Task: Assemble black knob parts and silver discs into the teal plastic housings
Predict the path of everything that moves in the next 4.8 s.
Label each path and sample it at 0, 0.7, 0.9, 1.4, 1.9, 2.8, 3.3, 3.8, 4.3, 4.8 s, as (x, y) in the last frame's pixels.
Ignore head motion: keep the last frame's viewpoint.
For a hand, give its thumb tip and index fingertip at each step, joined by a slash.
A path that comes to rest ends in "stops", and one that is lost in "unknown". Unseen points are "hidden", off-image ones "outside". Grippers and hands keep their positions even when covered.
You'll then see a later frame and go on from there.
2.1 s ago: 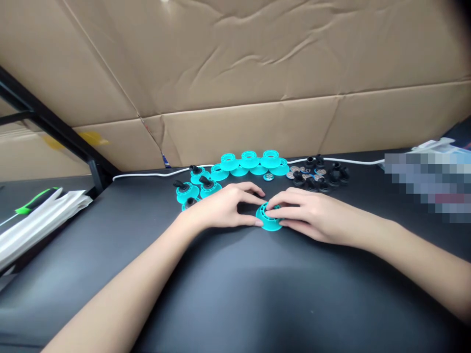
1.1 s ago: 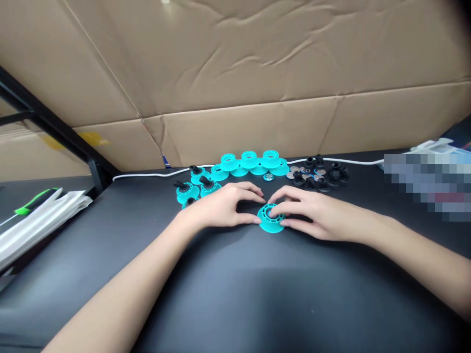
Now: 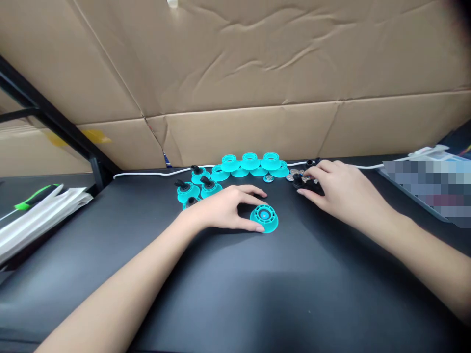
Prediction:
black knob part: (309, 184) (300, 197) (298, 199) (274, 205) (271, 211) stops
right hand: (303, 187)/(306, 179) (288, 203)/(285, 195) (286, 203)/(290, 199) (280, 209)/(266, 200) (278, 218)/(262, 209) (273, 220)/(272, 210) (272, 219)/(261, 198) (278, 217)/(261, 200) (277, 217)/(260, 203) (273, 211)/(263, 203)

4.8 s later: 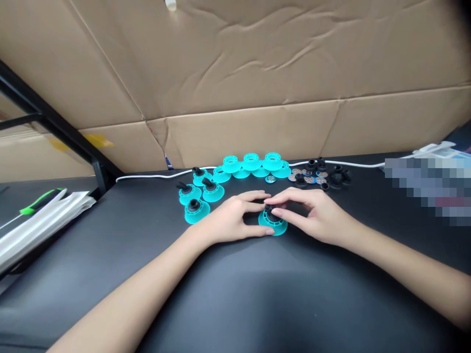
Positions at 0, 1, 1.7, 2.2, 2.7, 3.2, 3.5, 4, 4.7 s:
right hand: (276, 213)/(266, 204) (273, 215)/(277, 210) (281, 220)/(271, 211) (275, 221)/(283, 217) (287, 220)/(268, 217) (280, 225)/(268, 217) (270, 221)/(272, 217) (271, 216)/(265, 215) (278, 225)/(277, 222)

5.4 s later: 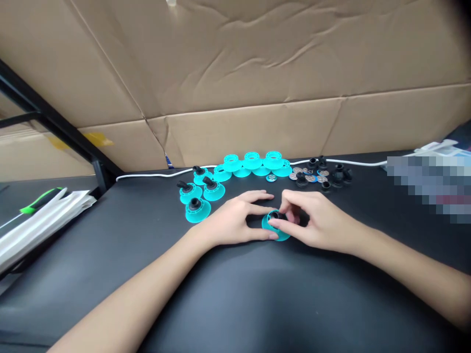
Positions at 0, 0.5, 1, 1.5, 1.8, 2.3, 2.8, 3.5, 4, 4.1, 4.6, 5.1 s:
black knob part: (279, 217) (280, 213) (283, 219) (284, 218) (282, 220) (280, 216) (284, 220) (286, 219) (283, 223) (282, 224) (282, 226) (281, 217)
right hand: (272, 223)/(291, 222) (270, 215)/(267, 214) (277, 215)/(285, 214) (276, 231)/(279, 222) (292, 226)/(274, 222) (273, 222)/(279, 217) (277, 216)/(271, 218) (277, 219)/(294, 226) (292, 230)/(274, 225) (291, 232)/(275, 226) (286, 239)/(277, 227) (279, 219)/(283, 223)

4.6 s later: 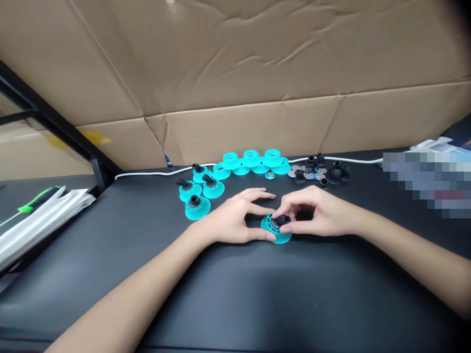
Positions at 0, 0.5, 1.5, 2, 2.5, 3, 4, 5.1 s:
teal plastic housing: (276, 229) (275, 220) (258, 195) (257, 193) (257, 193) (257, 193) (246, 189) (233, 182)
black knob part: (280, 221) (279, 212) (259, 189) (232, 174) stops
teal plastic housing: (230, 161) (230, 161) (230, 161) (230, 161) (235, 160) (239, 152) (271, 202) (275, 213)
left hand: (275, 242)/(284, 216) (278, 232)/(283, 208) (258, 205)/(255, 182) (232, 189)/(232, 180) (231, 171)/(234, 157) (246, 162)/(241, 154) (245, 187)/(255, 191) (267, 193)/(275, 182)
right hand: (284, 234)/(276, 223) (277, 215)/(282, 218) (274, 210)/(264, 187) (277, 216)/(261, 194) (278, 218)/(261, 199) (278, 212)/(267, 183) (283, 210)/(272, 202) (294, 197)/(286, 200)

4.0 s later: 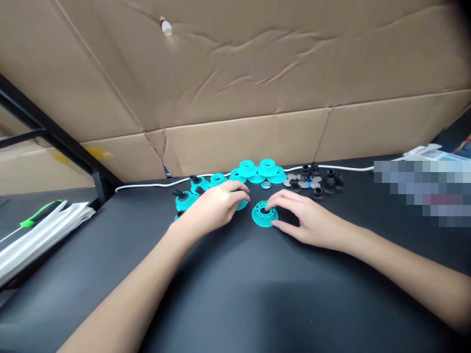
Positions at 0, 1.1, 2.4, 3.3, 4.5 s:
teal plastic housing: (240, 201) (227, 195) stops
teal plastic housing: (264, 214) (268, 225) stops
silver metal disc: (266, 184) (267, 187) (285, 207) (283, 200) (281, 207)
left hand: (239, 199)/(249, 202) (261, 204)/(270, 193) (268, 236)/(272, 215) (268, 233)/(271, 213) (265, 235)/(272, 211)
right hand: (276, 222)/(265, 213) (287, 208)/(278, 211) (285, 209)/(281, 208) (288, 201)/(280, 203) (281, 204)/(283, 208)

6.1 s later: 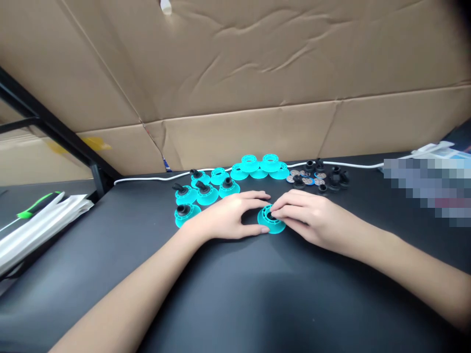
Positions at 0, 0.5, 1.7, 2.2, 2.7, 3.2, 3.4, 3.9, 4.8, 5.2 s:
small blue disc: hidden hidden hidden hidden hidden (286, 205) (286, 207) (285, 205) (272, 214) (272, 215)
right hand: (282, 218)/(273, 221) (283, 219)/(276, 224) (288, 219)/(273, 224) (283, 224)/(276, 220) (283, 219)/(278, 215) (288, 207)/(283, 208) (290, 209)/(284, 208) (287, 206)/(281, 205) (283, 218)/(272, 222) (284, 226)/(275, 225)

